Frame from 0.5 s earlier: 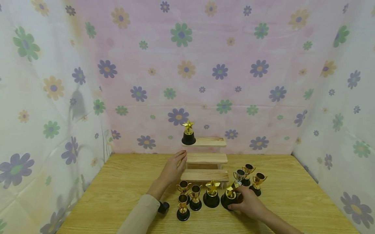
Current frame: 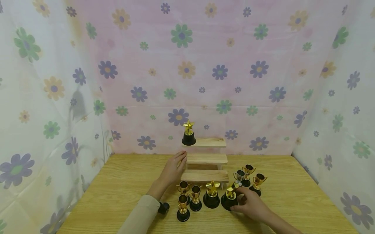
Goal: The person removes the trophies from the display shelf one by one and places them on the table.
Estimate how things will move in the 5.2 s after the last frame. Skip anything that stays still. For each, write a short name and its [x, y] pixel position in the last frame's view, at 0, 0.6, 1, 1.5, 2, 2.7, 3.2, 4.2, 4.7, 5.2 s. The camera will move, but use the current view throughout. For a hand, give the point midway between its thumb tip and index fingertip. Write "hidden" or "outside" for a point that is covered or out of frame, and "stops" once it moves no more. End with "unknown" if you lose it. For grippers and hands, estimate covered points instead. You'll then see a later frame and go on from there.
right hand: [228, 200] [237, 198] [244, 194] [240, 171] [230, 151] [218, 140] [207, 134] [190, 135] [185, 136] [184, 136]

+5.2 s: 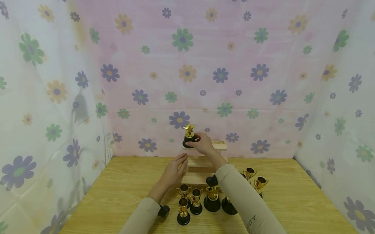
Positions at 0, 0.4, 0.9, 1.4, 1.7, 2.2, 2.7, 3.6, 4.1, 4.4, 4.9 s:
gold star trophy with black base: [189, 136] [191, 135] [194, 135] [198, 136] [201, 137] [205, 139] [208, 141] [214, 149] [219, 155] [221, 160] [220, 173]
right hand: [185, 139] [187, 137] [190, 138] [193, 140] [196, 141] [200, 143] [203, 145] [208, 154] [214, 158] [215, 165] [214, 176]

